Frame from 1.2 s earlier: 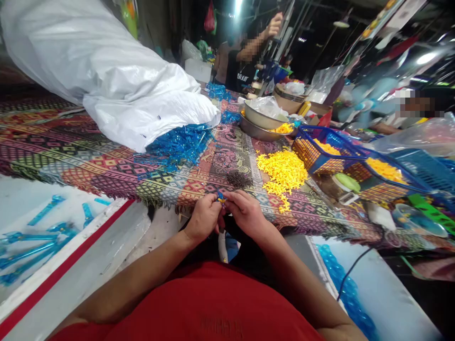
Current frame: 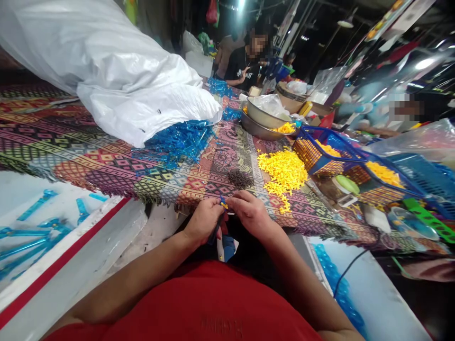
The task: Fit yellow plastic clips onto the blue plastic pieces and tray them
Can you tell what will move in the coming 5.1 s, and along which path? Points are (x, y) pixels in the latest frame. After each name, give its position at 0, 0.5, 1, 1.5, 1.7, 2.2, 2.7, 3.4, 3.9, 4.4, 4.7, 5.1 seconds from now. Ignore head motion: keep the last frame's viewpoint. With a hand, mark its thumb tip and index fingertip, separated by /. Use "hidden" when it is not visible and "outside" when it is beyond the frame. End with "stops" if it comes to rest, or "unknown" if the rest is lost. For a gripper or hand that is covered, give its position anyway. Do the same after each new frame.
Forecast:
translucent blue plastic shell half: (219, 216) (219, 217) (217, 223) (217, 225) (218, 225) (223, 217) (224, 214) (223, 215) (219, 222) (218, 215) (213, 210) (222, 223)
right hand: (233, 205)/(225, 203) (234, 208)/(227, 209) (233, 207)/(227, 209) (233, 209)/(229, 212) (233, 209)/(229, 210) (236, 207)/(229, 207) (234, 211)/(229, 214) (234, 209)/(226, 205) (234, 210)/(226, 212) (226, 210)/(222, 213) (216, 208)/(215, 210) (235, 210)/(228, 204)

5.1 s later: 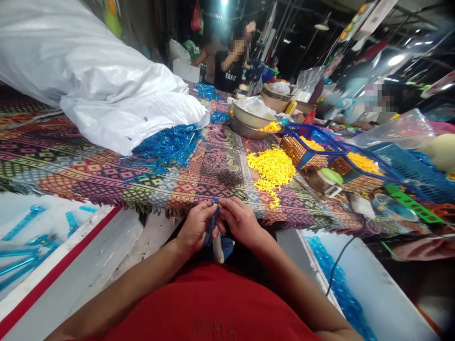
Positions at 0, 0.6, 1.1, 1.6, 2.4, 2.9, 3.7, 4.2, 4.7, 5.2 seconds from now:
translucent blue plastic shell half: (211, 223) (201, 220) (188, 213) (175, 208) (178, 190) (178, 189) (178, 188) (136, 178) (138, 180) (135, 191)
small yellow plastic clip: (216, 204) (207, 198) (193, 192) (177, 188) (181, 172) (183, 171) (183, 172) (135, 160) (137, 162) (133, 171)
translucent blue plastic shell half: hidden hidden hidden hidden hidden hidden hidden hidden (170, 163) (169, 182)
left hand: (220, 208)/(220, 210) (209, 202)/(208, 204) (196, 196)/(194, 196) (180, 192)/(181, 192) (186, 175)/(185, 176) (185, 175)/(184, 175) (187, 175)/(185, 176) (139, 163)/(138, 164) (141, 164)/(141, 166) (136, 174)/(139, 175)
right hand: (223, 209)/(216, 204) (273, 201)/(276, 206) (244, 195)/(245, 197) (245, 195)/(245, 196) (226, 185)/(228, 174) (228, 171)/(232, 176) (225, 188)/(228, 173) (205, 168)/(206, 167) (186, 172)/(181, 164) (200, 179)/(181, 177)

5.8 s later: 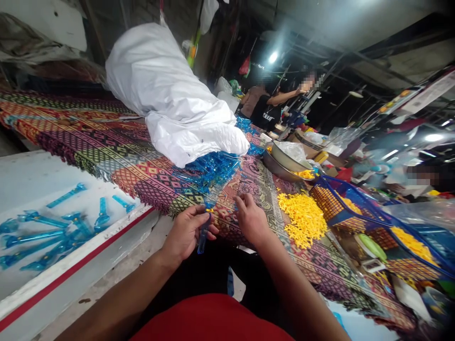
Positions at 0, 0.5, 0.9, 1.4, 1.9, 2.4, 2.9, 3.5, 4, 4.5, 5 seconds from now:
translucent blue plastic shell half: (204, 228) (205, 233) (221, 241) (259, 267) (251, 271) (255, 269) (261, 268) (246, 251) (240, 253) (262, 266) (271, 268)
small yellow plastic clip: (208, 210) (208, 216) (224, 223) (264, 244) (260, 246) (263, 247) (266, 252) (250, 237) (244, 232) (270, 247) (279, 253)
translucent blue plastic shell half: (235, 214) (232, 220) (240, 222) (273, 263) (253, 226) (258, 231) (258, 231) (258, 231) (252, 225) (274, 264) (282, 271)
left hand: (211, 216)/(210, 210) (212, 222)/(211, 215) (227, 234)/(226, 220) (269, 261)/(264, 242) (264, 250)/(259, 252) (268, 253)/(264, 258) (272, 259)/(269, 258) (252, 242)/(251, 247) (247, 241)/(246, 235) (275, 263)/(275, 243) (280, 271)/(282, 252)
right hand: (238, 211)/(233, 199) (230, 220)/(229, 209) (239, 223)/(238, 209) (279, 254)/(281, 237) (256, 227)/(253, 224) (283, 239)/(280, 241) (277, 258)/(270, 257) (268, 244)/(267, 248) (255, 231)/(253, 226) (278, 258)/(272, 244) (285, 267)/(282, 259)

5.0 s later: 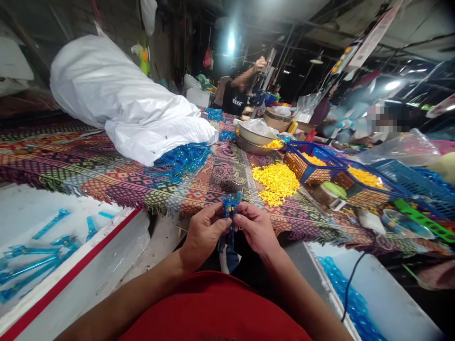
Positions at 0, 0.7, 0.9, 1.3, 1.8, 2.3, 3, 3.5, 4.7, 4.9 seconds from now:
translucent blue plastic shell half: (225, 222) (224, 221) (223, 220) (224, 220) (223, 219) (230, 205) (222, 206) (211, 205) (218, 212) (215, 210)
small yellow plastic clip: (230, 208) (230, 209) (228, 207) (229, 209) (234, 200) (238, 193) (222, 195) (210, 190) hidden hidden
translucent blue plastic shell half: (233, 221) (228, 220) (227, 219) (227, 219) (225, 218) (231, 205) (223, 206) (212, 205) (219, 211) (216, 209)
left hand: (231, 220)/(235, 207) (228, 219)/(232, 217) (225, 217)/(230, 210) (226, 219)/(232, 215) (227, 216)/(232, 208) (225, 215)/(227, 210) (223, 208)/(224, 203) (219, 201)/(214, 198) (217, 222)/(225, 213) (211, 221)/(219, 216)
right hand: (235, 217)/(233, 212) (231, 218)/(233, 212) (230, 216)/(231, 211) (230, 216)/(231, 211) (226, 211)/(231, 212) (230, 198)/(229, 203) (218, 212)/(221, 216) (210, 225)/(212, 238) (216, 201)/(216, 202) (215, 210)/(211, 195)

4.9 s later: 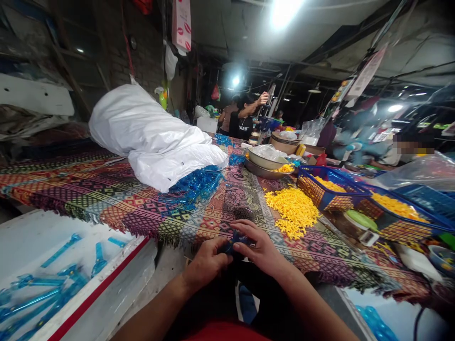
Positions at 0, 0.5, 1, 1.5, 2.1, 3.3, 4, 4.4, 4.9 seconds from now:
translucent blue plastic shell half: (233, 244) (228, 256) (228, 261) (224, 251) (237, 262) (235, 274) (250, 281) (226, 283) (238, 274)
translucent blue plastic shell half: (235, 243) (228, 256) (230, 261) (224, 250) (238, 262) (237, 273) (251, 280) (227, 283) (239, 272)
left hand: (230, 257)/(238, 251) (228, 262)/(227, 263) (226, 267)/(223, 267) (225, 253)/(225, 243) (240, 269)/(236, 271) (242, 282)/(245, 272) (249, 292)/(252, 283) (237, 266)/(236, 286) (242, 283)/(236, 278)
right hand: (234, 245)/(230, 227) (232, 254)/(230, 254) (229, 268)/(230, 262) (235, 260)/(229, 252) (239, 268)/(232, 257) (248, 275)/(242, 264) (240, 288)/(243, 265) (243, 280)/(234, 249) (247, 278)/(238, 263)

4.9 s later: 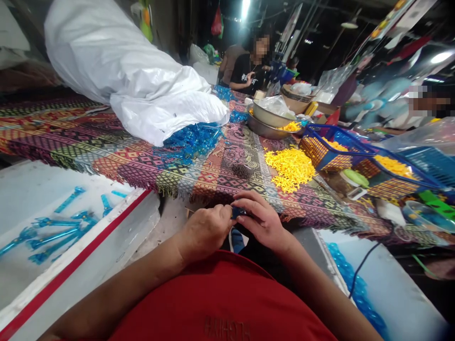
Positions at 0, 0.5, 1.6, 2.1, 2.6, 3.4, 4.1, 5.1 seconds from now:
translucent blue plastic shell half: (232, 215) (225, 224) (229, 220) (177, 197) hidden hidden hidden hidden
translucent blue plastic shell half: (234, 214) (226, 223) (230, 220) (177, 196) hidden hidden hidden hidden
translucent blue plastic shell half: hidden hidden hidden hidden hidden (199, 167) (206, 158) (217, 171)
left hand: (236, 222)/(230, 219) (231, 216)/(228, 228) (233, 226)/(227, 226) (163, 209)/(165, 203) unknown
right hand: (241, 218)/(234, 206) (240, 226)/(233, 202) (235, 221)/(227, 217) (245, 207)/(238, 196) (253, 203)/(248, 199) (246, 209)/(240, 208) (277, 190)/(274, 189) (269, 184)/(270, 187)

